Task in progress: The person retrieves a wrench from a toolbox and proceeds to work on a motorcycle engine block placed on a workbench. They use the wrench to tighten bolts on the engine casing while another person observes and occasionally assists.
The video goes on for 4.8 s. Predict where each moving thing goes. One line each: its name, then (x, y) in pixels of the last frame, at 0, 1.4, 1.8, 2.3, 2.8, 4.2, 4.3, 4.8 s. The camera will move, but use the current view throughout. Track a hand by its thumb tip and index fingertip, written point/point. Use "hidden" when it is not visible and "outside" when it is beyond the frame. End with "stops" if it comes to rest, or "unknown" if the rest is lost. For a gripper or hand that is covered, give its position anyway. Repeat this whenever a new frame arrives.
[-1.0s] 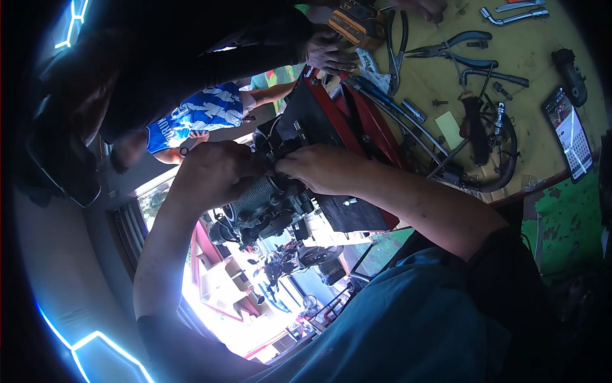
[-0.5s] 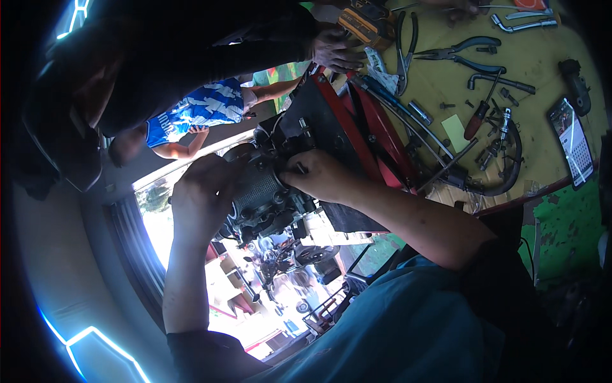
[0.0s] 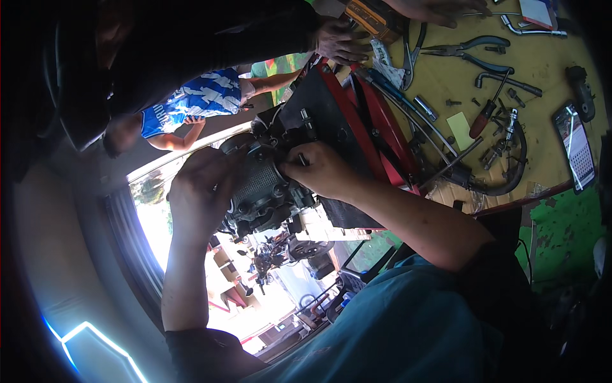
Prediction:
metal ring wrench: hidden (204, 178) (218, 179) (230, 196) (225, 186) (220, 164) (222, 168) hidden
left hand: (234, 173)/(239, 155) (239, 172)/(247, 161) (243, 186)/(265, 168) (262, 204)/(266, 182) (253, 195)/(263, 171) (265, 169)/(269, 160) (258, 177)/(270, 166) (271, 204)/(269, 187)
right hand: (282, 170)/(286, 172) (280, 166)/(284, 172) (305, 146)/(300, 142) (291, 167)/(285, 162) (291, 173)/(291, 165) (304, 167)/(295, 162) (303, 166)/(293, 159) (304, 166)/(298, 159)

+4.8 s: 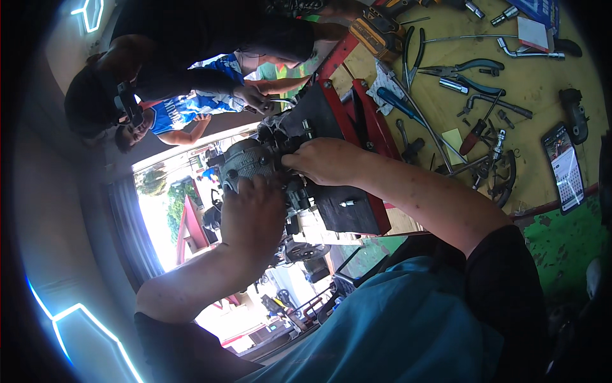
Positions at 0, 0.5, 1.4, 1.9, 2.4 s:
metal ring wrench: hidden hidden (235, 193) (234, 186) (233, 178)
left hand: (269, 203)/(269, 188) (271, 203)/(273, 179) (276, 192)/(273, 177) (276, 197)/(273, 180) (276, 197)/(270, 172)

